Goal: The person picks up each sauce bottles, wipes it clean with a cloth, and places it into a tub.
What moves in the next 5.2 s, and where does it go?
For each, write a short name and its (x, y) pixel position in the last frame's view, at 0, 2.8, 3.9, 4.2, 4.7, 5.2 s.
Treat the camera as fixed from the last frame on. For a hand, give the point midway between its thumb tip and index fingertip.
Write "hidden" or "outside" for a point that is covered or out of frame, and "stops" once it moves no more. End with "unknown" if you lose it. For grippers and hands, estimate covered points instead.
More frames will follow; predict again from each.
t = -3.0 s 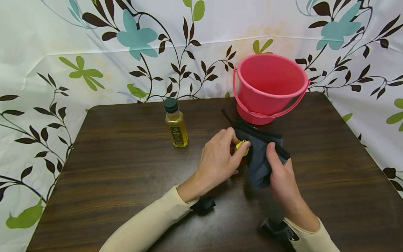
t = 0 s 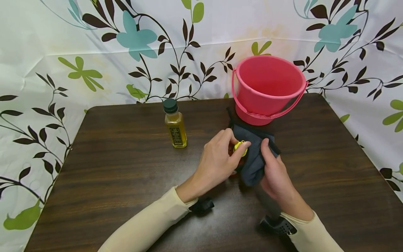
gray and pink cleaning cloth: (256, 151) (335, 168) (321, 175) (320, 175) (320, 183) (320, 183)
right hand: (248, 141) (328, 157) (294, 170) (293, 170) (295, 164) (297, 138)

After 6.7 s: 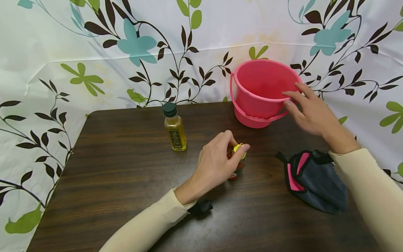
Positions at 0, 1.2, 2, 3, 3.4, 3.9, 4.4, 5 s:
red sauce bottle with yellow nozzle cap: (237, 162) (237, 162) (237, 162) (236, 131) (236, 113) (241, 97) (248, 86) (258, 74)
left hand: (235, 149) (237, 150) (237, 151) (237, 109) (237, 85) (239, 64) (248, 52) (257, 39)

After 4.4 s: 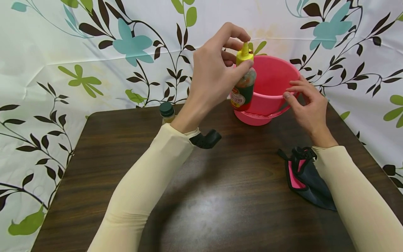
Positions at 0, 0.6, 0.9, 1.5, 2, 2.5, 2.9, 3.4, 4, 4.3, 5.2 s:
red sauce bottle with yellow nozzle cap: (243, 83) (253, 71) (256, 64) (256, 70) (253, 80) (253, 82) (256, 82) (257, 82) (257, 84) hidden hidden
left hand: (243, 49) (252, 35) (255, 29) (253, 45) (249, 63) (250, 73) (253, 77) (254, 77) (249, 76) (248, 76) (246, 73)

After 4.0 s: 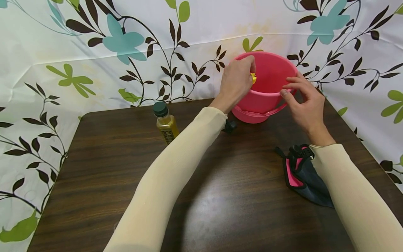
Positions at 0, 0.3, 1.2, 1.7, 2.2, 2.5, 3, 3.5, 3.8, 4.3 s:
red sauce bottle with yellow nozzle cap: (253, 81) hidden hidden hidden (244, 85) stops
oil bottle with dark green cap: (167, 125) (167, 125) (167, 125) (167, 125) (167, 125) (167, 125) (167, 125) (167, 125) (167, 125) (157, 129)
left hand: (245, 73) (244, 73) (242, 70) (243, 62) (232, 73) (216, 82) (182, 90) (161, 102) (159, 110) (158, 115)
right hand: (276, 88) (277, 88) (277, 87) (276, 84) (269, 83) (257, 96) (230, 125) (210, 148) (199, 156) unknown

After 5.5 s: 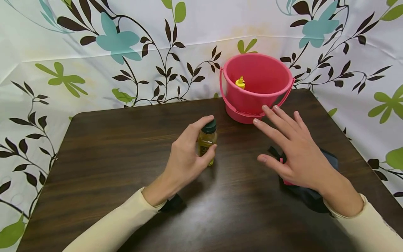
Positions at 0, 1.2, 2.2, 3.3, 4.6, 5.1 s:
gray and pink cleaning cloth: (311, 182) (311, 182) (300, 172) (300, 169) hidden hidden
oil bottle with dark green cap: (208, 143) (214, 148) stops
left hand: (207, 131) (217, 132) (217, 132) (217, 131) stops
right hand: (249, 140) (283, 151) (286, 169) (286, 171) unknown

